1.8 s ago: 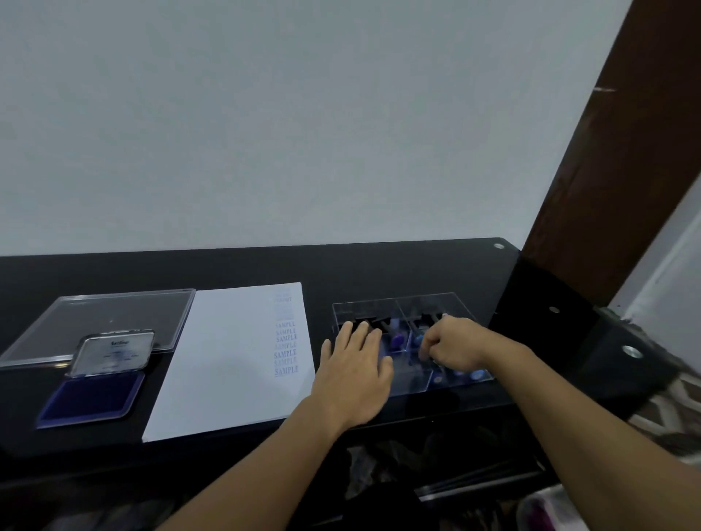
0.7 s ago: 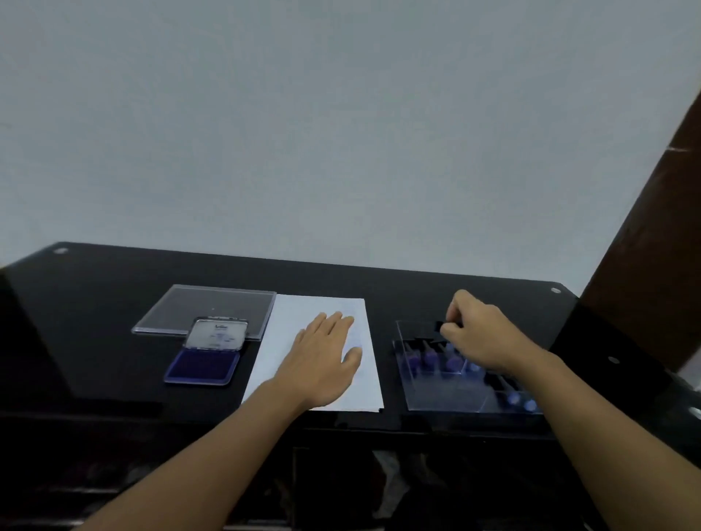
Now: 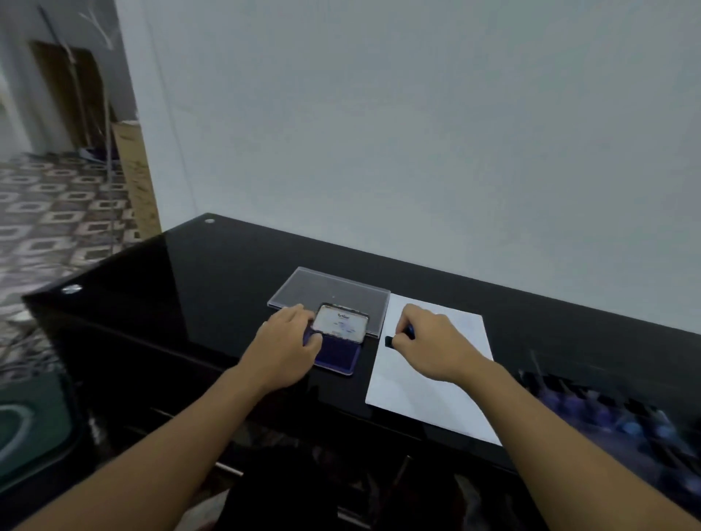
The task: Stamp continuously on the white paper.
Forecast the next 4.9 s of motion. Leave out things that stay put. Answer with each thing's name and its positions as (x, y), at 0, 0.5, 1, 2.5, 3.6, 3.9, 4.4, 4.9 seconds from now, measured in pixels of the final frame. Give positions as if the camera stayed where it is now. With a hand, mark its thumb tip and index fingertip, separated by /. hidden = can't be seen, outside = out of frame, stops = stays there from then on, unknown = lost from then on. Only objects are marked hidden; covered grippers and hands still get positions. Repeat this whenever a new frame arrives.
black rubber stamp with blue handle: (396, 339) hidden hidden hidden (442, 365) (480, 374) (485, 393) (477, 396)
left hand: (317, 332)/(312, 313) (281, 337)/(275, 317) (281, 339)/(275, 318) (281, 340)/(275, 319) (359, 339)/(354, 334) (403, 354)/(401, 334) (415, 378)/(415, 356) (415, 379)/(414, 358)
right hand: (396, 334)/(403, 337) (323, 327)/(329, 330) (310, 333)/(317, 330) (311, 329)/(314, 328) (444, 356)/(452, 362) (483, 361)/(491, 373) (484, 384)/(495, 389) (478, 390)/(488, 393)

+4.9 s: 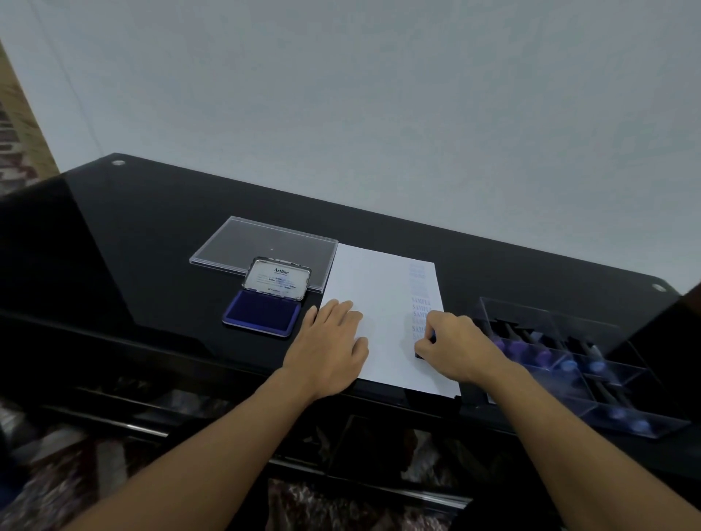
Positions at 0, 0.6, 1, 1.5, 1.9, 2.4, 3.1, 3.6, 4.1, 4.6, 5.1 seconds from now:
black rubber stamp with blue handle: (424, 348) hidden hidden hidden (425, 340) (438, 315) (442, 301) (311, 298) hidden hidden hidden
left hand: (359, 335)/(359, 313) (359, 335)/(359, 313) (359, 335)/(360, 312) (359, 334)/(359, 311) (359, 336)/(359, 314) (359, 335)/(359, 313) (347, 314)/(351, 292) (215, 290)/(214, 275) (200, 300)/(195, 278) stops
right hand: (424, 341)/(434, 344) (428, 336)/(436, 342) (428, 336)/(437, 343) (427, 334)/(436, 341) (429, 329)/(441, 335) (441, 301)/(453, 309) (447, 286)/(456, 293) (305, 292)/(318, 294) (248, 278)/(256, 280) (241, 287)/(247, 287) (242, 287)/(246, 287)

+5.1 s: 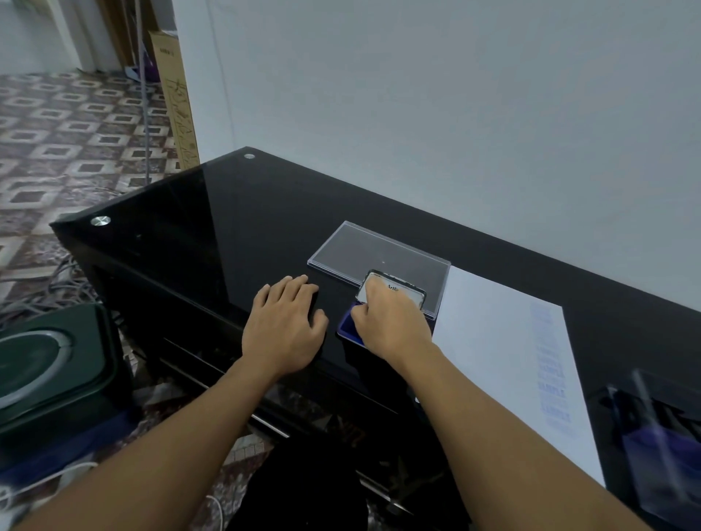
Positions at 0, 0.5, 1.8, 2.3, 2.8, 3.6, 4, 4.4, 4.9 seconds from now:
black rubber stamp with blue handle: hidden hidden (533, 402) (590, 430) (567, 431) hidden hidden hidden hidden
left hand: (319, 308)/(314, 286) (319, 308)/(314, 286) (456, 349)/(449, 330) (508, 380)/(503, 348) (496, 389)/(493, 360) (499, 393)/(495, 362) stops
right hand: (361, 302)/(365, 302) (359, 303)/(363, 301) (536, 388)/(551, 401) (597, 411)/(610, 427) (567, 418)/(583, 427) (570, 417)/(579, 424) stops

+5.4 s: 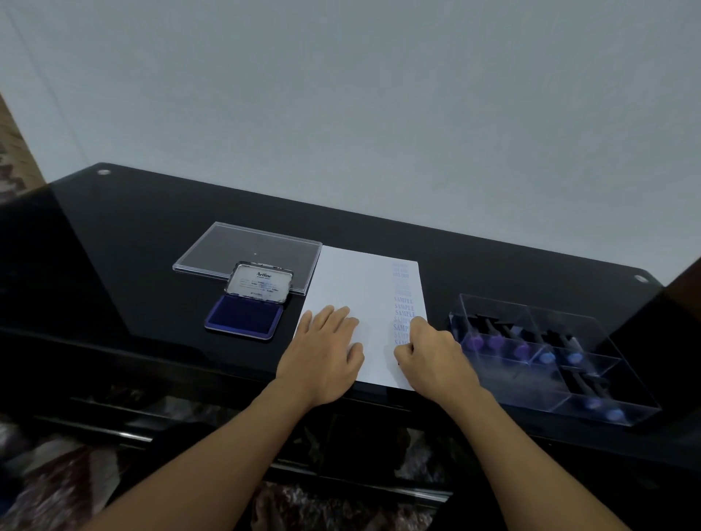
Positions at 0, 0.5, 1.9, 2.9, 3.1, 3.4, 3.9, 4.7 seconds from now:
left hand: (355, 341)/(355, 318) (355, 340)/(355, 316) (190, 295)/(185, 278) (175, 305)/(168, 287) stops
right hand: (408, 340)/(415, 343) (435, 297)/(448, 305) (273, 287)/(286, 289) (212, 300)/(219, 299) (218, 297)/(225, 293) (221, 300)/(226, 300) (217, 297)/(223, 290) (232, 288)/(239, 290)

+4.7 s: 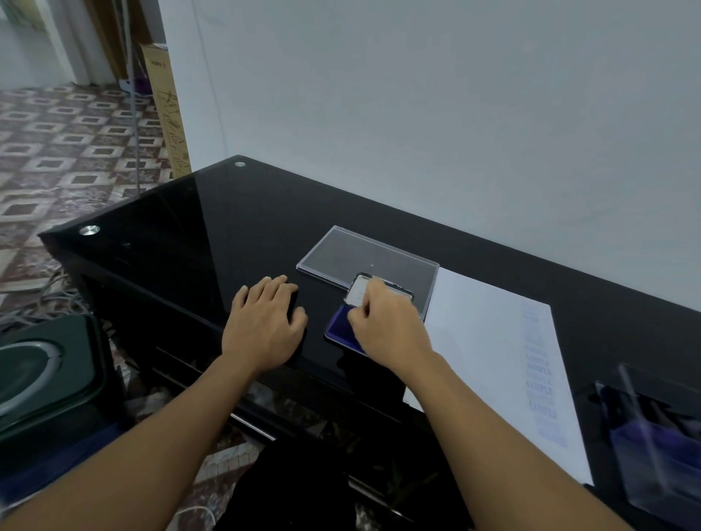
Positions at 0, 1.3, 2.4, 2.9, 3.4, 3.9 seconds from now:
left hand: (300, 306)/(294, 284) (474, 392)/(473, 364) (477, 398)/(474, 363) stops
right hand: (361, 303)/(368, 307) (564, 419)/(583, 433) (562, 425)/(576, 435) (565, 425)/(574, 432) (564, 425)/(573, 433) (560, 419)/(571, 429)

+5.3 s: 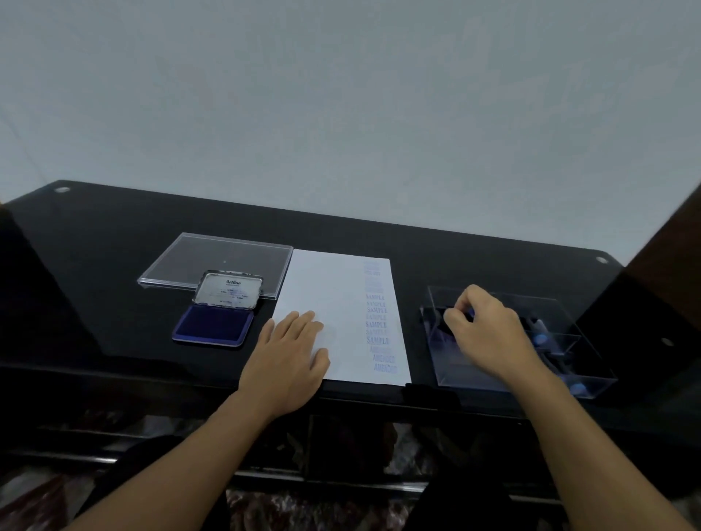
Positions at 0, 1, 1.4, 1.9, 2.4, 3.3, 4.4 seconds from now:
black rubber stamp with blue handle: (451, 325) (453, 369) (462, 374) (462, 374) (462, 374) (462, 374) hidden
black rubber stamp with blue handle: (554, 377) (554, 377) (554, 377) (554, 377) (551, 379) (527, 295) (222, 298)
left hand: (321, 349)/(320, 324) (388, 345)/(384, 335) (409, 331)/(400, 317) (512, 338)/(499, 317) (509, 347)/(497, 322) (411, 293)/(407, 267) (150, 317)/(145, 296)
right hand: (452, 309)/(461, 322) (452, 336)/(461, 335) (477, 325)/(480, 336) (557, 341)/(557, 350) (558, 359)/(558, 350) (536, 285)/(542, 293) (213, 297)/(221, 295)

